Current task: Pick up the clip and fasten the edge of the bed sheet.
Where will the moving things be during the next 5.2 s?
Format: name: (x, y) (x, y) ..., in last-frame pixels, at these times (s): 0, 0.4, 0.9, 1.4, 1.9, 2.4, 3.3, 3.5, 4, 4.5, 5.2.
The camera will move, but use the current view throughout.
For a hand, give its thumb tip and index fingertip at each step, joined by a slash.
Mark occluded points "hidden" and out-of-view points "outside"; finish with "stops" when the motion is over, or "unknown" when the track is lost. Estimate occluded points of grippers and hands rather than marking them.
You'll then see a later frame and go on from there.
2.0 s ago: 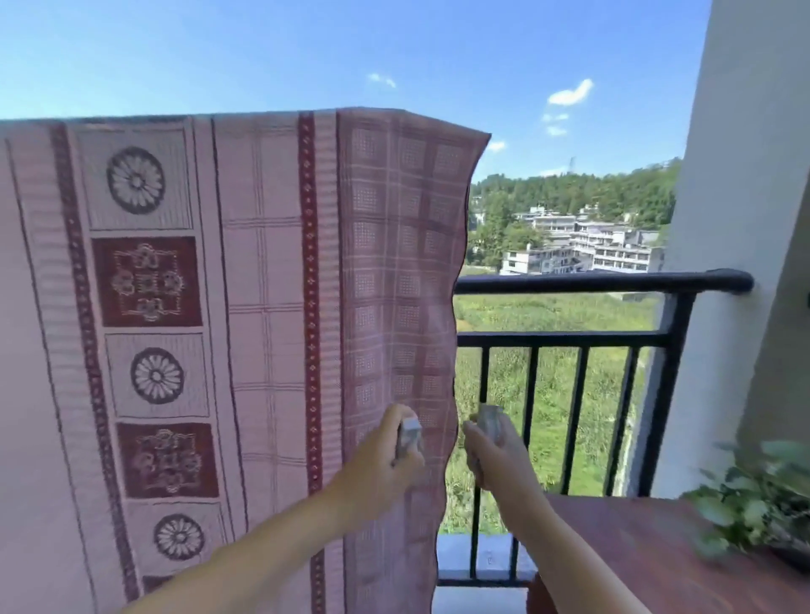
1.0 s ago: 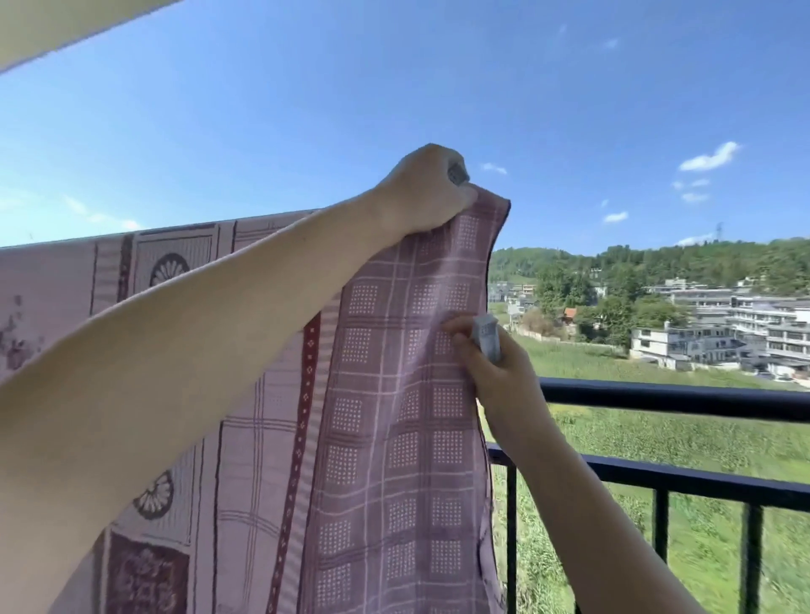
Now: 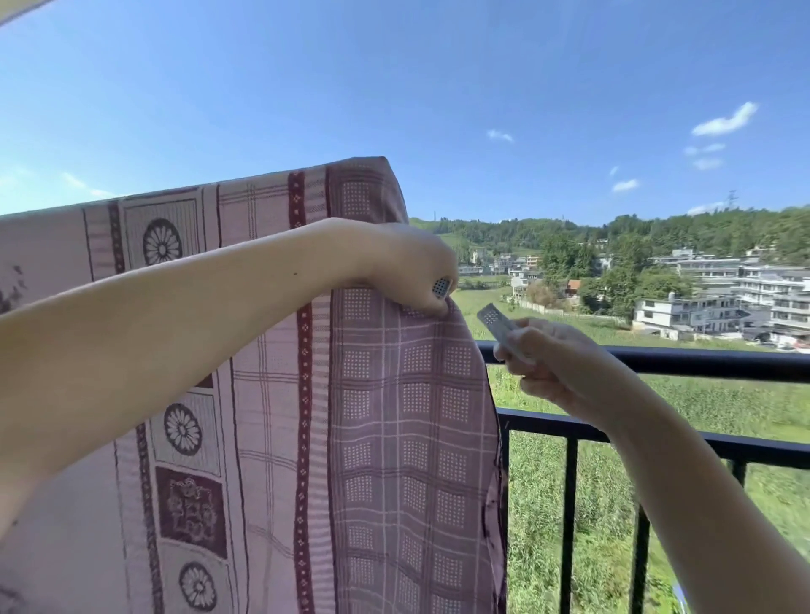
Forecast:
pink patterned bed sheet: (259, 399) (248, 398) (233, 396) (250, 415) (250, 415) (278, 436) (263, 439) (260, 447) (263, 448) outside outside
gray plastic clip: (502, 329) (471, 321) (432, 333) (437, 343) (437, 343) (437, 343) (437, 343) (437, 343) (437, 343) (437, 343) hidden
gray plastic clip: (442, 287) (438, 284) (434, 283) (430, 541) outside outside outside outside outside outside outside
left hand: (452, 308)/(426, 298) (452, 301)/(445, 299) (450, 305)/(439, 306) (441, 519)/(453, 536) outside (431, 570)/(425, 575) (412, 583)/(400, 592) (415, 553)/(412, 576) (443, 578)/(424, 577) outside/(475, 598) unknown
right hand: (499, 345)/(491, 343) (484, 334)/(471, 325) (441, 336)/(431, 326) (472, 569)/(449, 547) outside outside outside outside outside outside/(507, 602) unknown

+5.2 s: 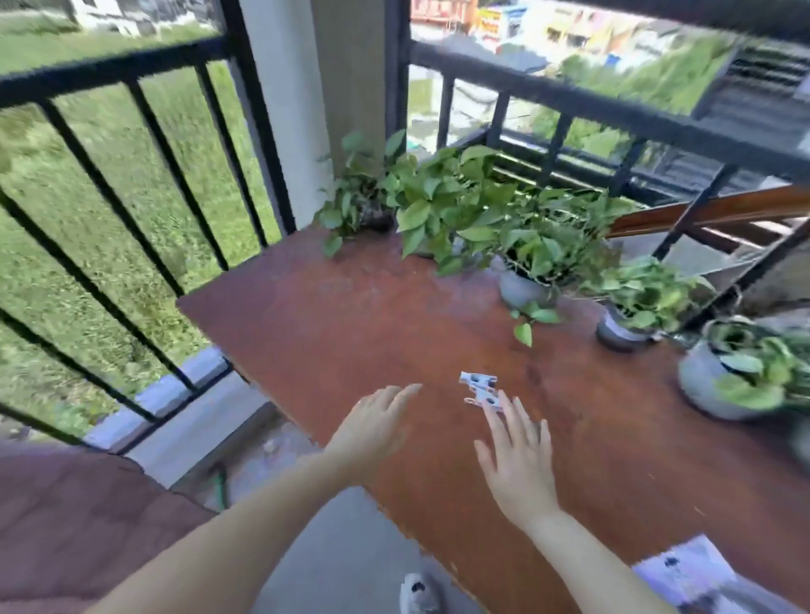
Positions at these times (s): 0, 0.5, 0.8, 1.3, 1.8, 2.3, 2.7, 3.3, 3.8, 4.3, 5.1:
gray plastic clip: (478, 380) (478, 380) (460, 367) (144, 488) hidden hidden hidden hidden hidden hidden hidden
gray plastic clip: (485, 399) (485, 399) (484, 388) (250, 421) hidden hidden hidden hidden hidden hidden hidden
left hand: (406, 423)/(419, 380) (461, 381)/(467, 364) (452, 364)/(450, 362) (166, 470)/(154, 481) unknown
right hand: (485, 430)/(486, 405) (490, 421)/(500, 407) (490, 394)/(496, 389) (244, 432)/(243, 422) unknown

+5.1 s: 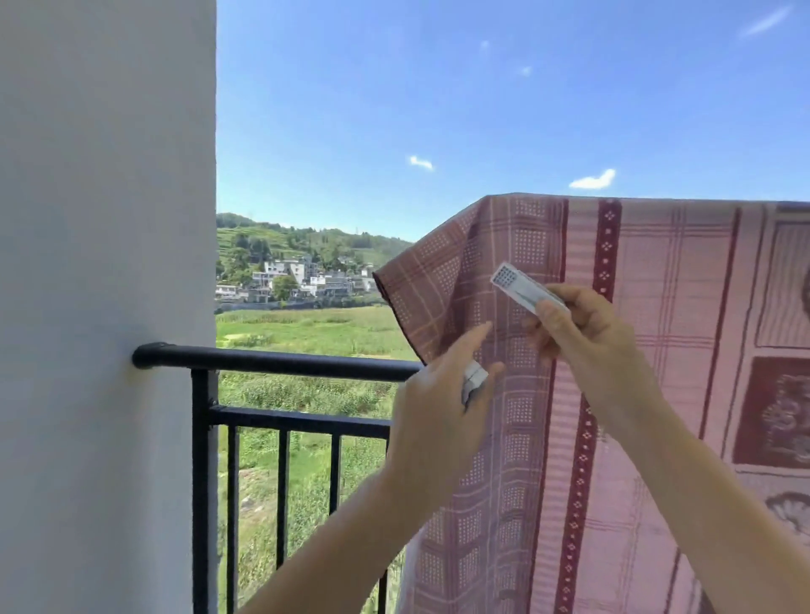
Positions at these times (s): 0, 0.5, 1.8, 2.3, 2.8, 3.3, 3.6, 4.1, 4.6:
pink patterned bed sheet: (620, 405) (630, 405) (583, 432) (549, 425) (542, 419) (545, 418) (520, 417) (555, 419) (556, 423)
gray plastic clip: (472, 380) (443, 351) (394, 401) (380, 355) (399, 334) (365, 302) (341, 242) (432, 379) (408, 408)
gray plastic clip: (528, 291) (456, 260) (428, 260) (378, 266) (360, 199) (405, 210) (391, 249) (397, 237) (400, 340)
left hand: (504, 362)/(491, 315) (480, 343)/(479, 347) (426, 343)/(427, 363) (411, 339)/(407, 347) (429, 319)/(432, 323) (399, 288)/(393, 295) (363, 228)/(361, 231) (462, 369)/(468, 373) (438, 394)/(437, 403)
right hand: (543, 306)/(526, 294) (466, 264)/(460, 254) (449, 261)/(437, 268) (375, 265)/(389, 272) (373, 199)/(373, 212) (415, 210)/(414, 226) (395, 241)/(395, 260) (397, 230)/(406, 243) (398, 340)/(396, 323)

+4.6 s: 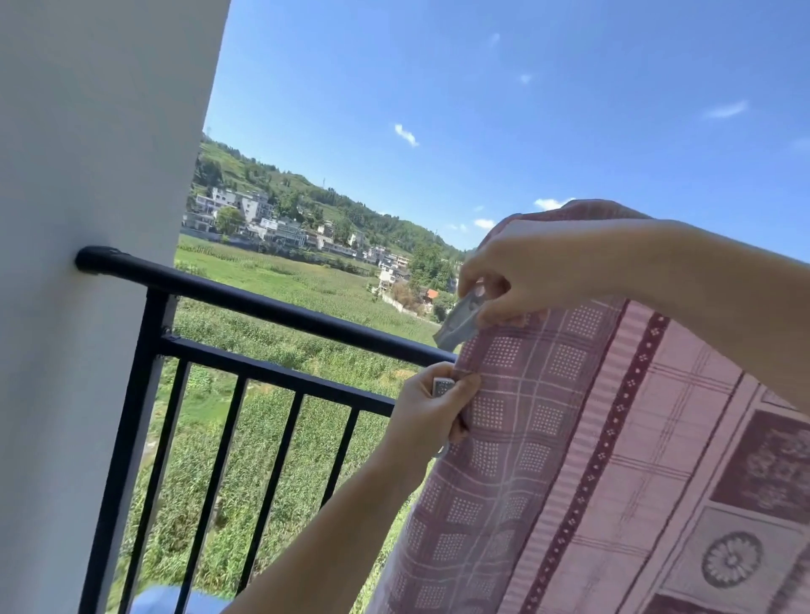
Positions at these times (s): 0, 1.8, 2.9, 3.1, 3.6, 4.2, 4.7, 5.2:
pink patterned bed sheet: (607, 437) (616, 463) (582, 523) (574, 522) (567, 528) (563, 540) (554, 562) (566, 564)
gray plastic clip: (443, 390) (408, 386) (433, 548) (376, 593) (372, 602) (360, 569) outside outside
gray plastic clip: (461, 320) (489, 371) (484, 362) stops
left hand: (478, 382)/(478, 391) (440, 362)/(434, 380) (409, 601)/(413, 581) (390, 610)/(396, 611) (405, 611)/(411, 609) outside outside outside
right hand: (464, 320)/(457, 301) (483, 379)/(465, 328) (443, 565)/(435, 560) (394, 604)/(379, 588) (380, 607)/(399, 602) (366, 578)/(383, 573) (382, 579)/(391, 590) outside

